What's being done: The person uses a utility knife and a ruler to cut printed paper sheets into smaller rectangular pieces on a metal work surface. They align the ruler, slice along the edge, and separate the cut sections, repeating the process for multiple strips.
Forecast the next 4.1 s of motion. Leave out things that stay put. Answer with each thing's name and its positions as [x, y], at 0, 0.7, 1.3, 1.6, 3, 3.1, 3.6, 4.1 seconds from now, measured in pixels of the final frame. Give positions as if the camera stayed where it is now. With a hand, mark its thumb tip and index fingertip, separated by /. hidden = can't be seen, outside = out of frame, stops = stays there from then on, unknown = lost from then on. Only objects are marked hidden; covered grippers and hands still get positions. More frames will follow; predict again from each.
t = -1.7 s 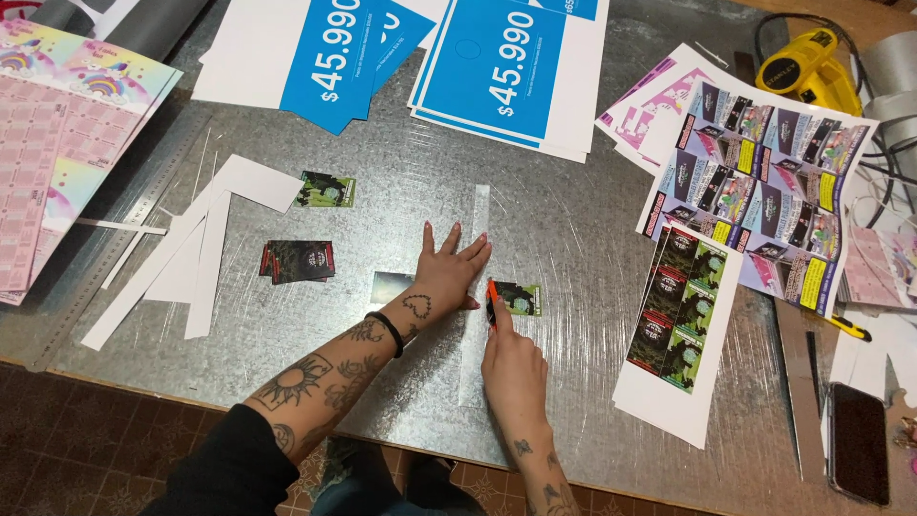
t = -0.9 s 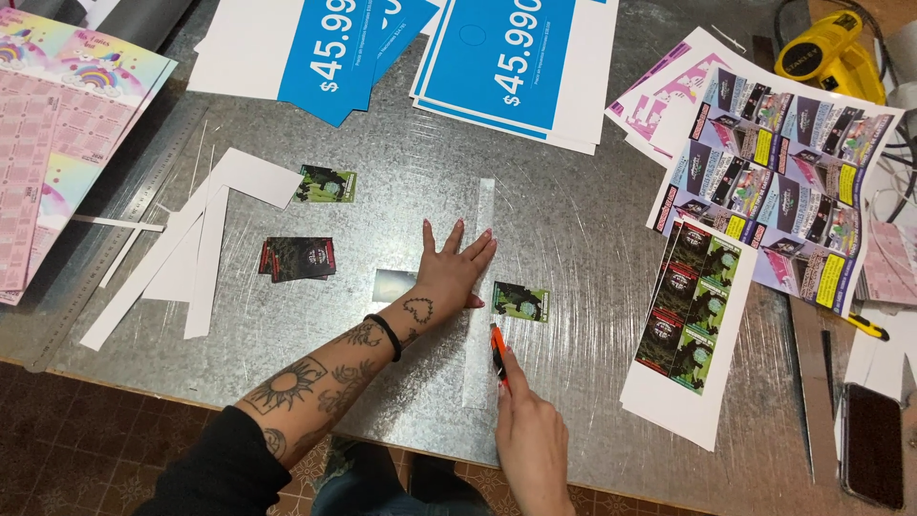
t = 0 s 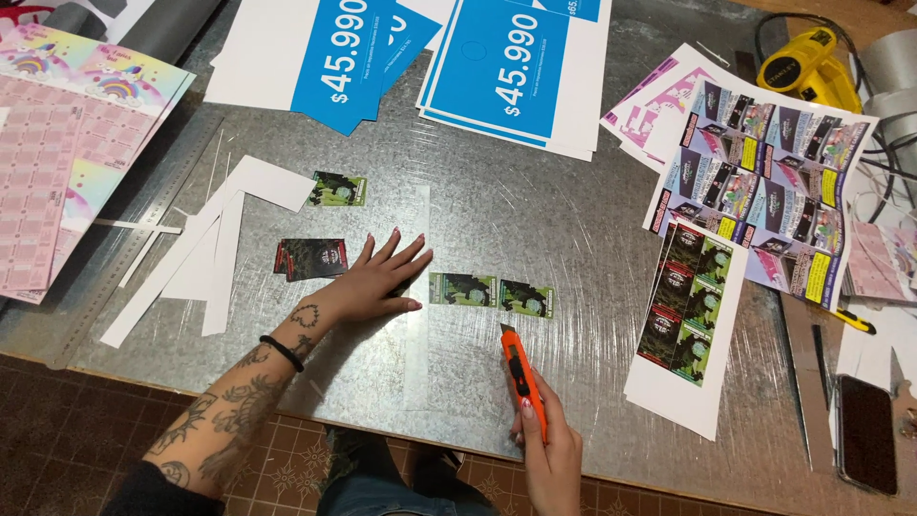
orange utility knife: [523, 378] [404, 392] stops
right hand: [529, 408]/[531, 373] [420, 417]/[415, 382] [418, 417]/[412, 376] [416, 416]/[412, 386] [417, 417]/[410, 375] stops

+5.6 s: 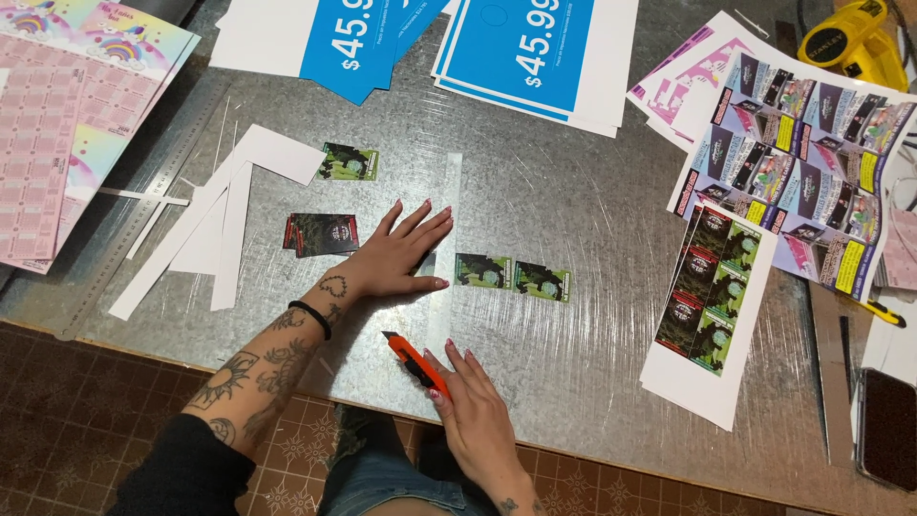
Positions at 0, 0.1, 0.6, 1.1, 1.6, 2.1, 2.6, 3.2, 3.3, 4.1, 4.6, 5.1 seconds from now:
orange utility knife: [417, 364] [416, 364] [417, 366] [415, 367] [416, 368] [413, 368] [418, 367] [486, 309] [486, 298] [471, 282] [458, 277] [456, 299]
left hand: [445, 286]/[453, 222] [445, 285]/[453, 222] [443, 285]/[453, 221] [443, 286]/[453, 222] [443, 286]/[453, 221] [444, 286]/[453, 222] [447, 268]/[456, 218] [447, 277]/[458, 200] stops
right hand: [436, 393]/[430, 355] [436, 393]/[430, 355] [436, 394]/[430, 355] [435, 395]/[427, 354] [435, 395]/[429, 353] [434, 394]/[426, 352] [437, 395]/[430, 353] [485, 336]/[484, 320] [483, 324]/[488, 302] [472, 307]/[479, 275] [461, 311]/[467, 277] [457, 335]/[467, 298]

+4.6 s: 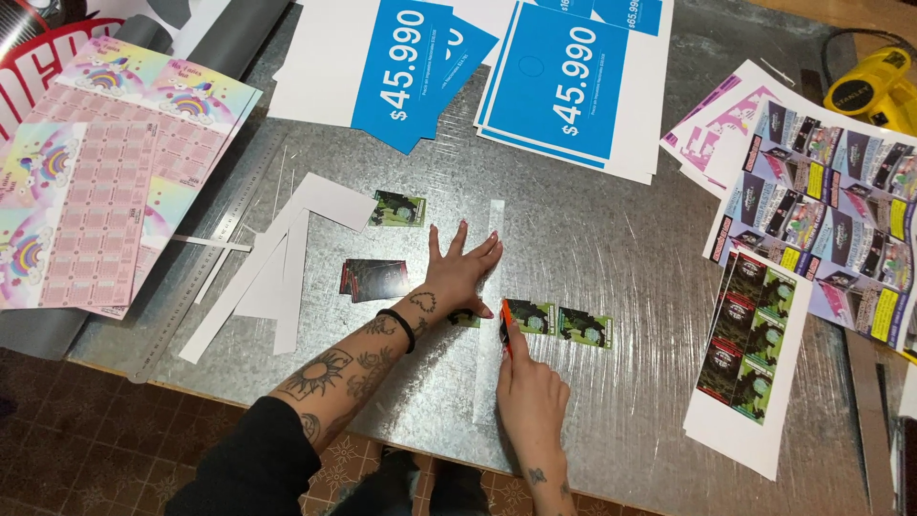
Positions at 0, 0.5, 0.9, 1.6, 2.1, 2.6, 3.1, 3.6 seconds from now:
orange utility knife: [507, 324] [506, 345] [507, 375] [561, 395] [566, 358] [572, 371] [619, 383] [636, 367]
small green printed card: [466, 315] [466, 315] [466, 315] [437, 445] [539, 309] [542, 314] [588, 321] [562, 288]
left hand: [493, 321]/[501, 244] [492, 321]/[501, 243] [495, 320]/[502, 243] [420, 458]/[456, 417] [531, 342]/[549, 299] [535, 338]/[549, 303] [572, 321]/[603, 302] [529, 297]/[571, 275]
right hand: [511, 358]/[516, 323] [508, 382]/[516, 344] [510, 415]/[518, 374] [569, 431]/[577, 394] [577, 397]/[583, 360] [585, 403]/[587, 365] [634, 417]/[634, 379] [648, 408]/[656, 368]

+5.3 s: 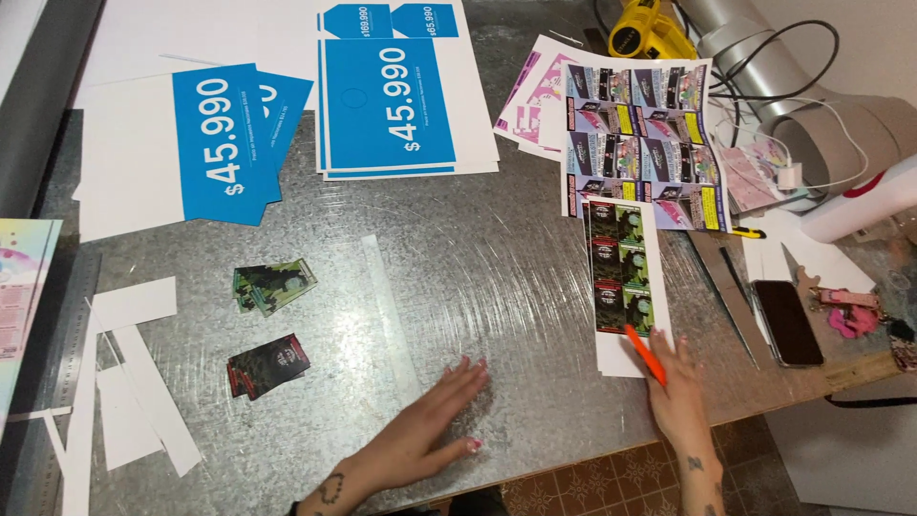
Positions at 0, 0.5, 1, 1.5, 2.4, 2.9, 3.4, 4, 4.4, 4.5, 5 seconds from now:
orange utility knife: [646, 355] [630, 440] [701, 447] [451, 512] [640, 459] [654, 473] [586, 501] [529, 475] [488, 483] stops
thin metal ruler: [391, 330] [391, 330] [391, 330] [408, 367] [514, 336] [568, 299] [500, 332] [485, 311] [462, 322] stops
white sheet printed with red and green cards: [628, 287] [610, 344] [591, 389] [295, 292] [312, 330] [448, 346] [438, 308] [454, 337] stops
left hand: [478, 442]/[487, 374] [607, 496]/[601, 482] [576, 463]/[570, 445] [291, 443]/[222, 394] [307, 424]/[307, 400] [378, 398]/[359, 370] [364, 349]/[343, 330] [450, 427]/[427, 400] [450, 425]/[430, 411] [449, 425]/[430, 411] [460, 357]/[447, 308]
right hand: [654, 380]/[655, 335] [647, 466]/[640, 404] [676, 437]/[663, 419] [442, 492]/[462, 477] [628, 425]/[601, 397] [651, 428]/[621, 399] [576, 437]/[592, 483] [528, 402]/[537, 432] [487, 431]/[493, 438] [482, 438]/[492, 445] [483, 450]/[502, 454]

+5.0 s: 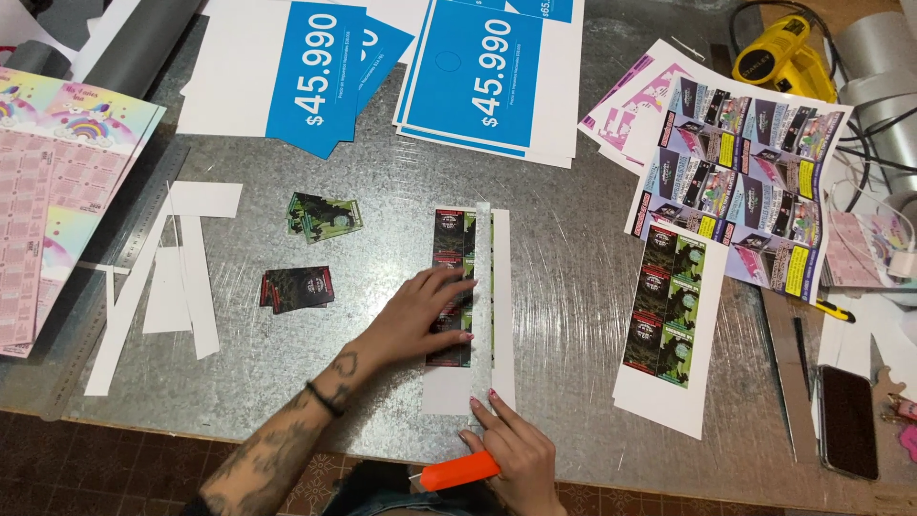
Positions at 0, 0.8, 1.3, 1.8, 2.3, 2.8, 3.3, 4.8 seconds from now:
orange utility knife: [458, 472] [462, 496] stops
left hand: [469, 336]/[472, 285] [480, 343]/[487, 247] stops
right hand: [463, 433]/[481, 443] [471, 456]/[469, 420] stops

